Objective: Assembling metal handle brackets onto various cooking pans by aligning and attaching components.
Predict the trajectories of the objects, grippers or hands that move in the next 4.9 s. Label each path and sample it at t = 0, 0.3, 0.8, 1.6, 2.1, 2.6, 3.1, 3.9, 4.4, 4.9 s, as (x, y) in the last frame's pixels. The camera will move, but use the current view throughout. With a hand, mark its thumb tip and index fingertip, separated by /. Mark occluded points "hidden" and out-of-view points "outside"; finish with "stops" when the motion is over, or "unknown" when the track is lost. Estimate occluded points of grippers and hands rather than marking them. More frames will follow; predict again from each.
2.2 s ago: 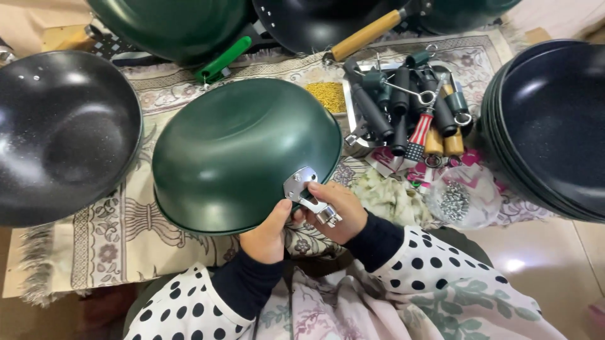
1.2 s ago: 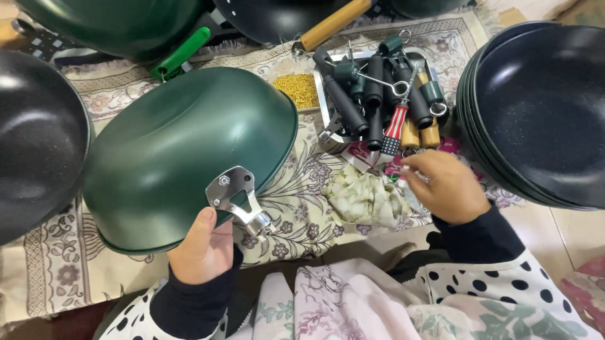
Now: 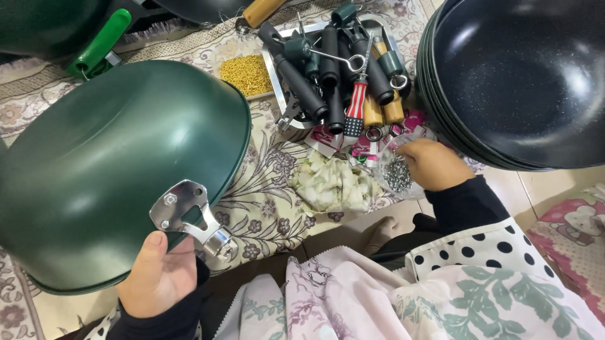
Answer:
dark green wok without a handle: (118, 172) (118, 172) (118, 174) (136, 170) (125, 183) (109, 194) (106, 203) (119, 195) (138, 182) (120, 195)
silver metal handle bracket: (193, 218) (194, 217) (196, 216) (230, 200) (236, 210) (219, 226) (220, 246) (230, 227) (242, 209) (227, 221)
small silver nut: hidden hidden hidden hidden hidden (191, 238) (191, 244) (197, 238) (196, 243) (210, 233)
left hand: (157, 231)/(179, 194) (160, 231)/(180, 198) (164, 232)/(182, 200) (202, 217)/(202, 197) (210, 219)/(191, 198) (192, 239)/(189, 199) (196, 243)/(187, 206) (214, 222)/(197, 188) (228, 213)/(214, 192) (207, 215)/(193, 188)
right hand: (410, 156)/(396, 150) (402, 166)/(391, 167) (397, 163)/(390, 164) (400, 151)/(402, 147) (275, 200)/(268, 202) (202, 233)/(195, 237) (203, 242)/(190, 242) (205, 228)/(196, 239) (204, 238)/(197, 244) (219, 236)/(207, 224)

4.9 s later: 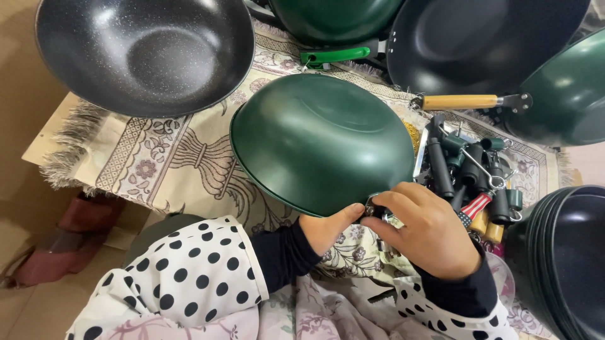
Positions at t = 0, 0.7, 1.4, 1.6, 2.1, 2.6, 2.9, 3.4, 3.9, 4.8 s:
dark green wok without a handle: (321, 144) (324, 146) (324, 146) (323, 146) (325, 146) (326, 148) (325, 148) (324, 146) (316, 140) (317, 132)
silver metal handle bracket: (375, 210) (379, 206) (380, 203) (381, 201) (383, 201) (382, 206) (381, 206) (378, 202) (371, 196) (354, 201)
left hand: (376, 196)/(360, 173) (362, 204)/(361, 190) (367, 195)/(352, 175) (370, 197)/(356, 177) (378, 190)/(360, 177) (372, 197)/(360, 180) (369, 200)/(357, 182) (368, 187)/(357, 182) (368, 195)/(356, 195) (324, 189)/(341, 186)
right hand: (371, 215)/(377, 202) (368, 215)/(379, 204) (381, 212)/(378, 212) (379, 213)/(381, 209) (380, 211)/(378, 208) (375, 214)/(378, 211) (377, 211)/(377, 209) (374, 208)/(376, 209) (364, 205)/(369, 202) (497, 235)/(503, 230)

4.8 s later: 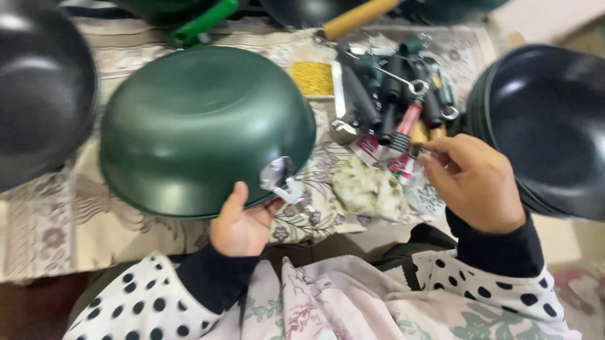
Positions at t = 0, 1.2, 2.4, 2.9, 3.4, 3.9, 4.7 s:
dark green wok without a handle: (206, 130) (226, 132) (222, 131) (219, 130) (219, 130) (221, 130) (213, 127)
left hand: (243, 184)/(262, 172) (247, 190)/(271, 176) (244, 190)/(268, 178) (245, 190)/(267, 176) (247, 190)/(271, 175) (248, 191)/(271, 177) (256, 186)/(269, 172)
right hand: (424, 158)/(429, 150) (450, 191)/(427, 176) (443, 193)/(425, 184) (437, 189)/(428, 188) (427, 185)/(425, 188) (425, 186)/(421, 180) (419, 185)/(424, 188)

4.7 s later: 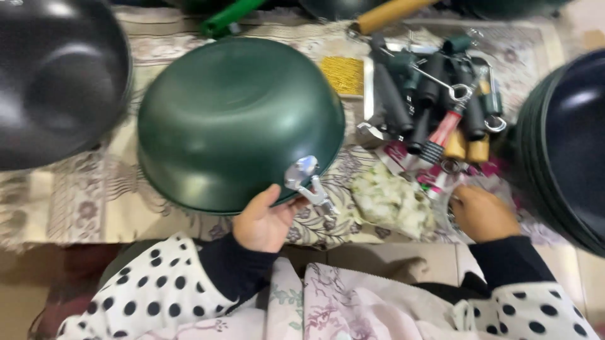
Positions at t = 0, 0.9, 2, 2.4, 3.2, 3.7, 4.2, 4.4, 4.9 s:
dark green wok without a handle: (240, 124) (243, 126) (239, 127) (239, 127) (227, 139) (225, 147) (229, 148) stops
silver metal handle bracket: (309, 183) (313, 182) (309, 182) (308, 183) (278, 201) (270, 222) (275, 221) (279, 220) (285, 220)
small silver nut: hidden hidden hidden hidden (255, 194) (248, 212) (254, 211) (259, 210) (265, 210)
left hand: (277, 187)/(293, 173) (281, 183)/(298, 172) (274, 186)/(291, 166) (274, 183)/(293, 171) (255, 195)/(263, 186) (241, 221)/(260, 205) (246, 218)/(270, 203) (252, 217)/(276, 203) (258, 218)/(266, 203)
right hand: (455, 202)/(461, 205) (463, 204)/(464, 203) (452, 203)/(457, 198) (461, 204)/(459, 193) (304, 179)/(307, 179) (274, 198)/(273, 182) (278, 198)/(277, 183) (281, 198)/(281, 183) (276, 204)/(276, 184)

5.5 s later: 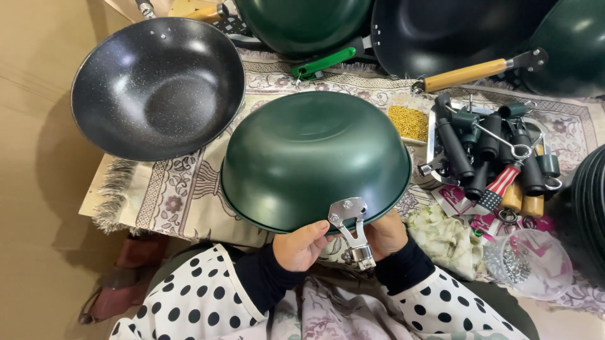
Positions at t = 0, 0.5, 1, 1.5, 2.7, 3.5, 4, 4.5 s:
dark green wok without a handle: (316, 161) (315, 161) (315, 160) (315, 161) (306, 156) (303, 146) (306, 147) (309, 144)
silver metal handle bracket: (352, 229) (351, 228) (350, 227) (350, 228) (336, 215) (329, 207) (339, 208) (353, 201)
small silver nut: (335, 217) (334, 218) (332, 215) (333, 217) hidden (313, 202) hidden hidden
small silver screw: (363, 206) (362, 209) (360, 207) (360, 207) hidden (339, 193) hidden hidden
left hand: (334, 222)/(338, 212) (335, 221)/(338, 222) (333, 220)/(340, 219) (325, 227)/(330, 216) (336, 213)/(334, 214) (326, 207)/(334, 191) (335, 212)/(341, 191) (348, 202)/(349, 191)
right hand: (354, 208)/(349, 208) (353, 206)/(350, 205) (354, 208)/(351, 205) (369, 220)/(360, 212) (430, 224)/(427, 210) (516, 257)/(504, 256) (511, 256)/(506, 258) (501, 246)/(502, 248)

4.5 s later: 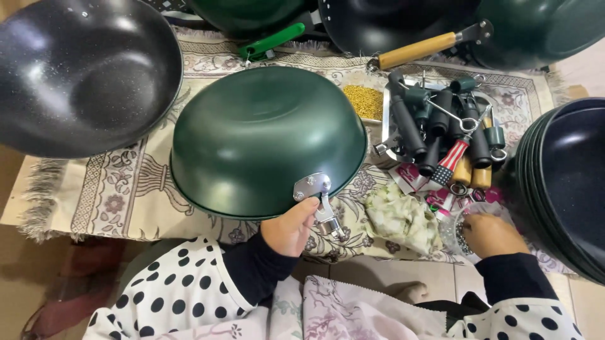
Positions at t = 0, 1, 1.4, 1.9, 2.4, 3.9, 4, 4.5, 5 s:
dark green wok without a handle: (268, 142) (270, 143) (271, 144) (269, 155) stops
silver metal handle bracket: (319, 199) (322, 200) (325, 198) (333, 213) (331, 220) stops
small silver nut: hidden hidden hidden (359, 193) (337, 201) stops
left hand: (314, 201)/(314, 190) (319, 202)/(312, 208) (322, 204)/(319, 193) (323, 207)/(317, 185) (329, 211)/(319, 183) (336, 216)/(325, 190) (334, 217)/(324, 192) (334, 215)/(321, 187) (331, 215)/(323, 194)
right hand: (467, 230)/(468, 231) (473, 230)/(475, 230) (454, 212)/(448, 206) (363, 196)/(356, 196) (343, 198)/(336, 201) (334, 208)/(337, 203) stops

